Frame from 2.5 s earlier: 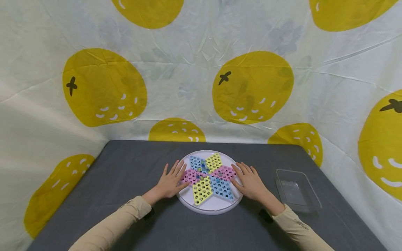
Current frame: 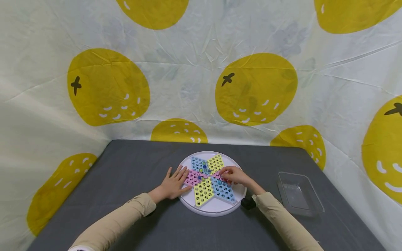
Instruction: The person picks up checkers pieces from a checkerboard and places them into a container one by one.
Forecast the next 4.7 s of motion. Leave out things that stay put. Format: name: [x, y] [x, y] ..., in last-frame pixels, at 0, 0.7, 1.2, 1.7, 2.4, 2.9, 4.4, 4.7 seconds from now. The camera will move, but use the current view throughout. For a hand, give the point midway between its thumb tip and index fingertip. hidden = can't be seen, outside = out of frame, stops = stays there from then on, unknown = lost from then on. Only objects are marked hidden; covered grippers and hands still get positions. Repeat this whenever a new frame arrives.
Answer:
green checkers marble: [219, 174] [220, 174] [221, 173] [228, 174] [240, 175] [250, 177] [289, 182] [294, 182]
right hand: [224, 176] [225, 177] [226, 176] [232, 177] [245, 178] [255, 179] [293, 185] [299, 185]

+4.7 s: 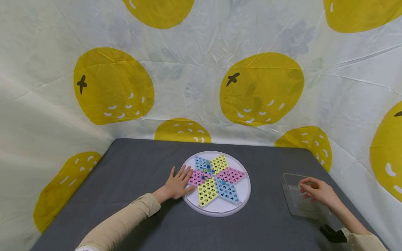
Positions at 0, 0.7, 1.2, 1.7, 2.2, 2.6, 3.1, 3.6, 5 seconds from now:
green checkers marble: [300, 183] [305, 187] [296, 209] stops
right hand: [305, 186] [311, 188] [311, 188] [305, 187] [289, 183] [276, 181] [263, 181] [250, 182] [228, 183]

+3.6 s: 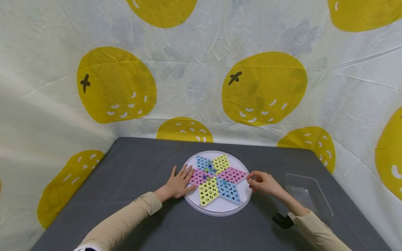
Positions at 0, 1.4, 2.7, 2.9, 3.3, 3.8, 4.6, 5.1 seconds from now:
light blue checkers marble: [225, 182] [225, 182] [224, 182] [224, 182] [225, 181] [228, 181] [234, 182] [240, 183]
right hand: [252, 182] [229, 183] [228, 184] [228, 184] [230, 184] [232, 184] [238, 185] [244, 186]

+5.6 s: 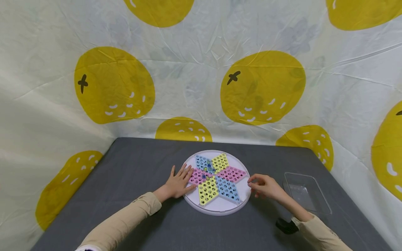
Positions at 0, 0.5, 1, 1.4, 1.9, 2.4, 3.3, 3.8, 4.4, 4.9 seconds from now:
light blue checkers marble: [248, 183] [258, 183] [271, 185] [280, 186] [287, 185] [300, 185] [307, 187] [299, 208] stops
right hand: [253, 185] [263, 186] [276, 187] [284, 189] [294, 188] [305, 188] [313, 191] [313, 190] [309, 190] [301, 188]

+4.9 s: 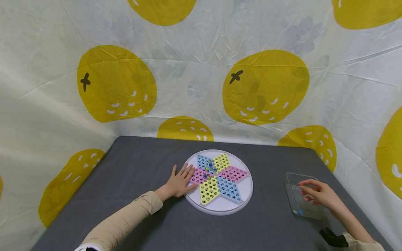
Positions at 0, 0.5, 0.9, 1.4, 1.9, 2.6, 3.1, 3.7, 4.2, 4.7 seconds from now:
right hand: [303, 189] [293, 184] [283, 182] [270, 180] [260, 179] [247, 180] [238, 179] [228, 175] [220, 172] [218, 171]

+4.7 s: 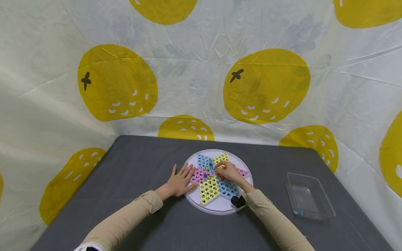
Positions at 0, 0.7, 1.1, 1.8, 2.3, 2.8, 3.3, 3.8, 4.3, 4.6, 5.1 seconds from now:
dark blue checkers marble: [215, 169] [215, 169] [215, 168] [219, 170] [223, 172] [228, 175] [234, 176] [241, 177] [248, 178] [254, 181] [264, 183]
right hand: [218, 170] [218, 170] [219, 170] [222, 172] [226, 175] [232, 177] [238, 179] [245, 180] [253, 182] [258, 183] [269, 186]

